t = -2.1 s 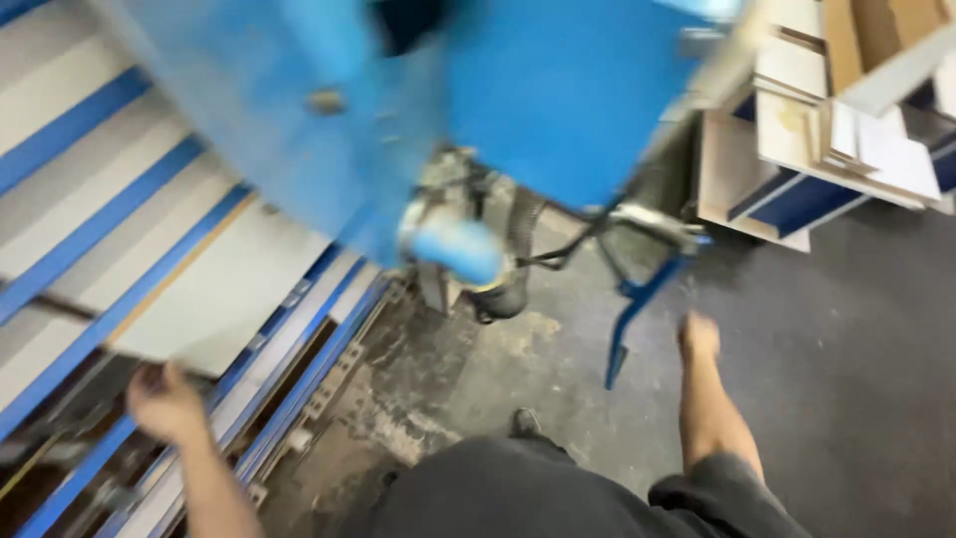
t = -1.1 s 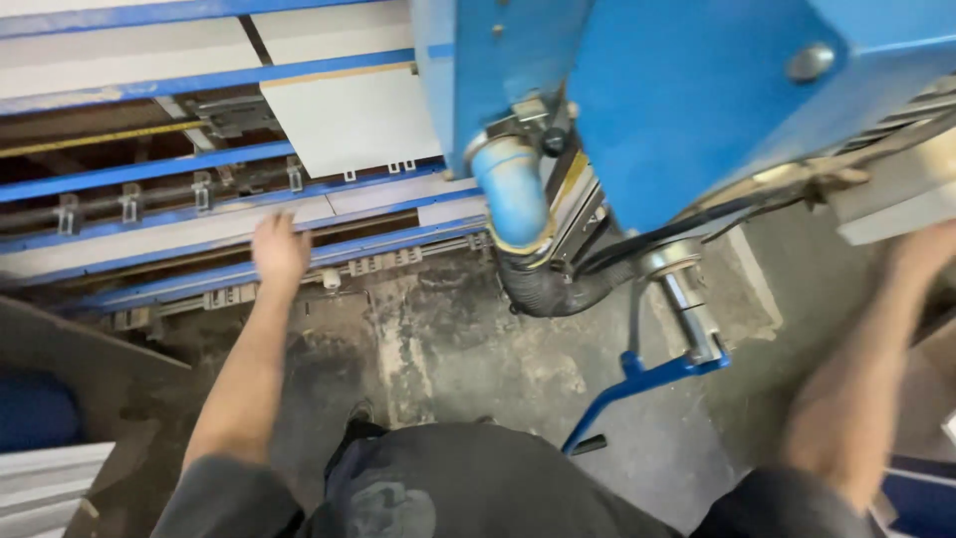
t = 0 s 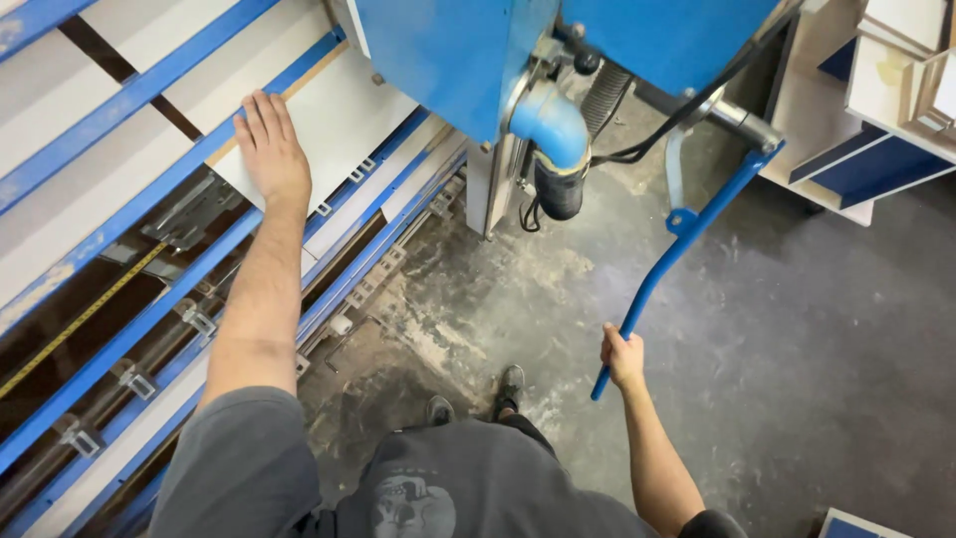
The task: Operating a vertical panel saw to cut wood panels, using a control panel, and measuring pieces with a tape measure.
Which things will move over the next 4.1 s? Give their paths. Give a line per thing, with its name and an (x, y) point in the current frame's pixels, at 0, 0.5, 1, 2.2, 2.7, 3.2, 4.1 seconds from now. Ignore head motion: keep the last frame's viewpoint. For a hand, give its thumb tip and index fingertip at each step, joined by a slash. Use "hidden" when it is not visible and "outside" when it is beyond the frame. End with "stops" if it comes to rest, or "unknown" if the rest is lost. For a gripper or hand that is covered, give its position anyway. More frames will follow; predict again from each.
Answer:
blue saw carriage: (545, 52) (532, 52) (510, 63) (509, 72) (496, 111) (501, 162) (526, 191)
blue saw lever handle: (672, 254) (630, 259) (616, 244) (775, 83) (786, 37) (672, 179) (771, 282)
left hand: (286, 137)/(273, 94) (279, 130)/(271, 96) (291, 163)/(262, 101) (298, 161)/(270, 99) (299, 160)/(271, 97) (298, 160)/(268, 96) (306, 144)/(283, 132)
right hand: (606, 324)/(609, 347) (563, 310)/(562, 325) (550, 271)/(554, 282) outside (719, 96)/(709, 115) (633, 190)/(623, 217) (700, 264)/(694, 287)

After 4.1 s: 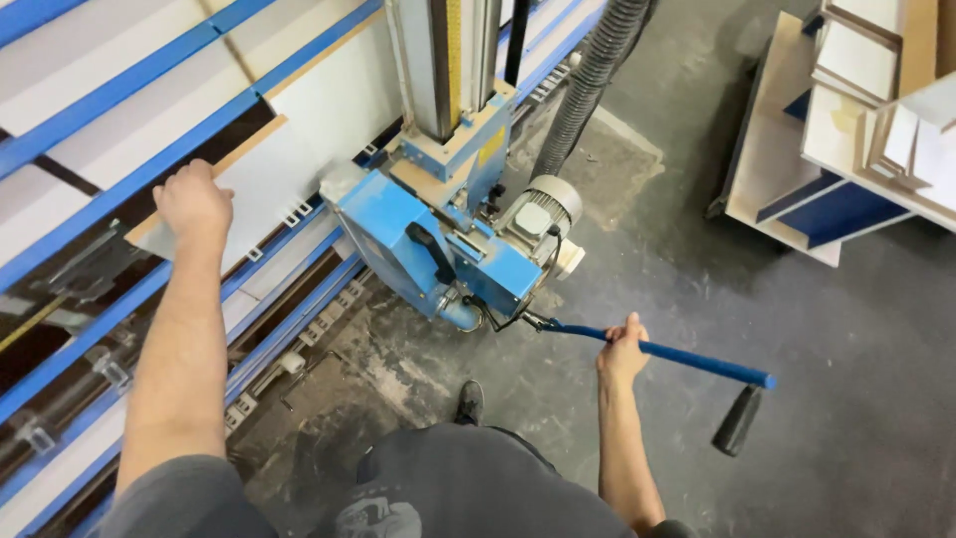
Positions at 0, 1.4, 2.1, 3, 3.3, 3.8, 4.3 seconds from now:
square white panel: (224, 194) (222, 394) (177, 356) (257, 200) (273, 188) stops
long white board: (341, 97) (341, 97) (341, 97) (365, 98) (370, 89) stops
blue saw carriage: (456, 239) outside stops
blue saw lever handle: (665, 351) (619, 281) stops
metal flip stop: (90, 266) (90, 266) (90, 266) (90, 266) (90, 266) (98, 259) (154, 275)
left hand: (231, 191)/(206, 180) (228, 405)/(215, 391) (163, 386)/(144, 380) (234, 217)/(228, 210) (243, 192)/(236, 183) (144, 258)/(136, 250) (205, 303)/(202, 306)
right hand: (635, 315)/(629, 339) (332, 353)/(341, 371) (279, 305)/(292, 304) (335, 125)/(375, 97) (316, 182)/(334, 150) (304, 180)/(323, 145) (300, 176)/(319, 144)

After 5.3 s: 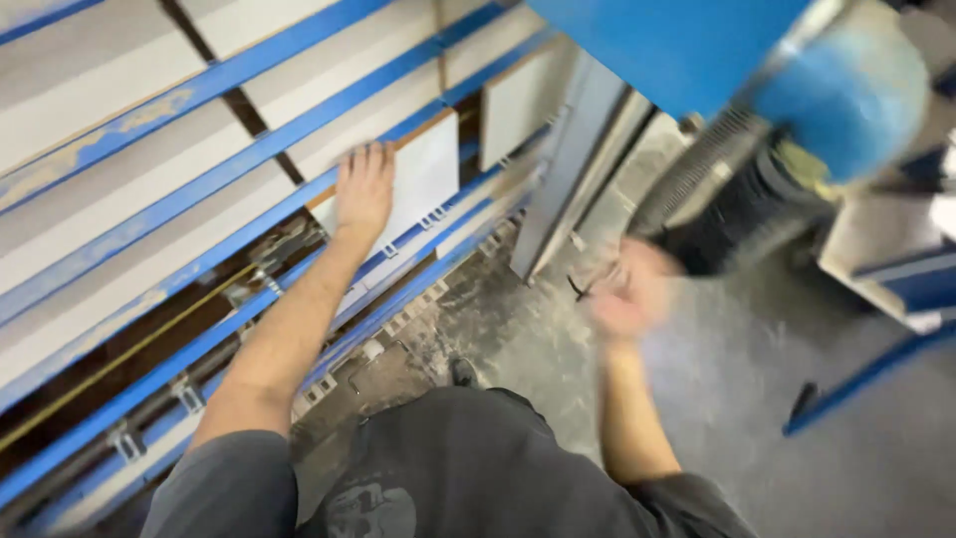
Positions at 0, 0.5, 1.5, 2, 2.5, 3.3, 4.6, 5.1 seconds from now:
square white panel: (400, 182) (409, 184) (400, 188) (396, 194) stops
blue saw carriage: (717, 52) (684, 105) (645, 168) (618, 172) (584, 169) (598, 174) (575, 250) (579, 275)
blue saw lever handle: (874, 371) (900, 392) (762, 381) (687, 375) (675, 344) (843, 279) (757, 303) (763, 449)
left hand: (388, 184)/(388, 147) (389, 170)/(396, 135) (379, 182)/(393, 138) (376, 184)/(387, 141) (371, 184)/(381, 144) (377, 184)/(388, 148) (364, 196)/(382, 144) (369, 187)/(383, 144)
right hand: (597, 260)/(612, 246) (874, 406)/(843, 419) (695, 412)/(700, 444) (617, 388)/(618, 414) (627, 373)/(618, 348) (927, 185)/(938, 197) (715, 294)/(701, 321) (745, 403)/(723, 419)

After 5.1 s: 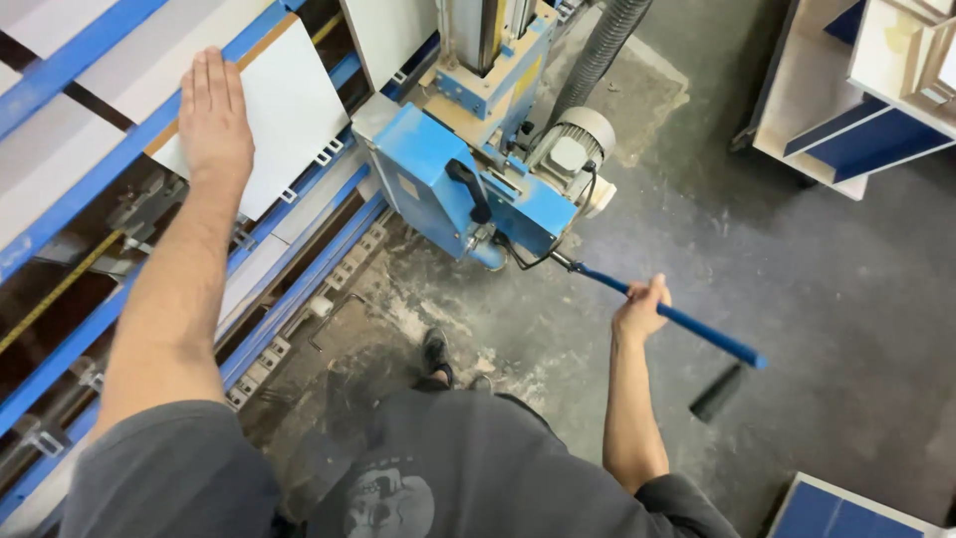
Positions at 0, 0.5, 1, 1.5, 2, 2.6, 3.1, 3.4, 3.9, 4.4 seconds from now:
square white panel: (257, 117) (279, 123) (246, 225) (412, 291) (710, 443) outside outside outside outside hidden
blue saw carriage: (481, 176) (498, 165) (482, 145) (466, 73) hidden hidden hidden hidden hidden hidden
blue saw lever handle: (672, 314) (746, 291) (759, 149) (590, 234) (582, 232) stops
left hand: (229, 113)/(228, 58) (268, 112)/(243, 89) (217, 269)/(183, 278) (352, 330)/(343, 332) (646, 421)/(633, 421) outside outside outside outside outside
right hand: (662, 277)/(643, 295) (724, 254)/(716, 277) (689, 164)/(681, 173) (590, 247)/(577, 248) outside/(679, 522) outside outside outside outside outside

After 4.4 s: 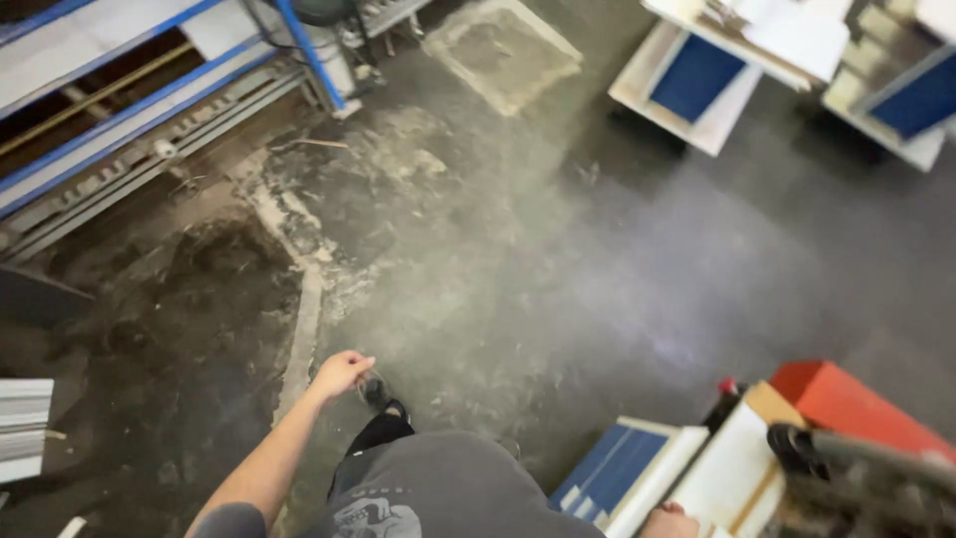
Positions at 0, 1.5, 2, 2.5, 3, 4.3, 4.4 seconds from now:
blue saw lever handle: (306, 52) (357, 2) (342, 26) (349, 24) (337, 3) (326, 20) (322, 19)
left hand: (372, 360)/(367, 373) outside outside outside outside outside outside
right hand: (644, 488)/(641, 488) (335, 60)/(337, 79) (311, 70)/(302, 84) (318, 71)/(309, 84) (307, 61)/(299, 73) (301, 72)/(290, 84) (293, 70)/(284, 85)

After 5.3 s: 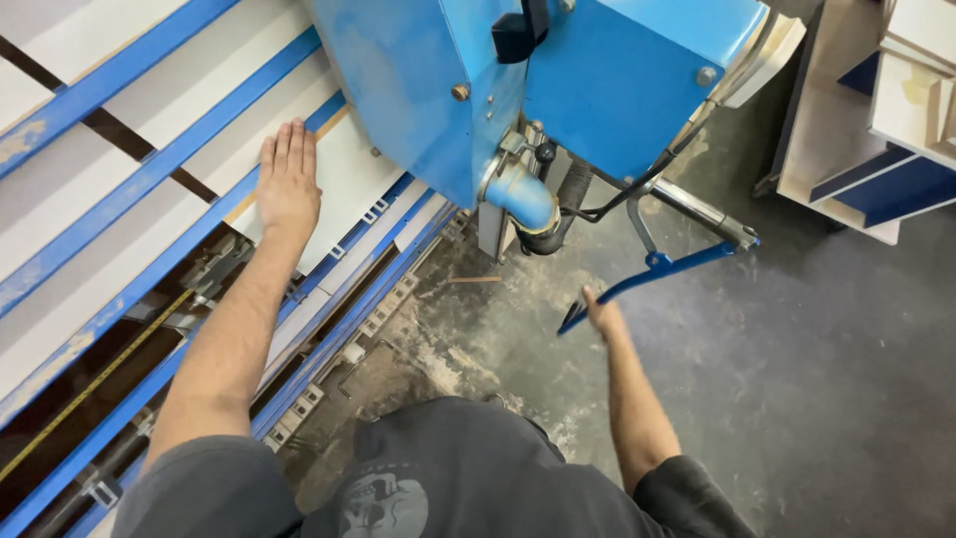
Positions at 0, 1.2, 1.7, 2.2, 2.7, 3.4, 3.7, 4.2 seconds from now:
long white board: (332, 187) (348, 163) (331, 163) (431, 62) (431, 62) (431, 62) (431, 62) hidden
square white panel: hidden hidden hidden (319, 173) (321, 170) (294, 188) (226, 298) (476, 380)
blue saw carriage: (530, 97) hidden (514, 132) (502, 171) (513, 210) (518, 207) (504, 186) (462, 109)
blue saw lever handle: (645, 276) hidden (783, 127) (729, 185) (683, 311) (791, 300) (796, 194) (631, 259)
left hand: (320, 191)/(309, 131) (305, 135)/(303, 108) (315, 157)/(319, 113) (318, 174)/(308, 112) (317, 175)/(305, 114) (271, 183)/(241, 160) (179, 324)/(123, 312) (409, 403)/(382, 385)

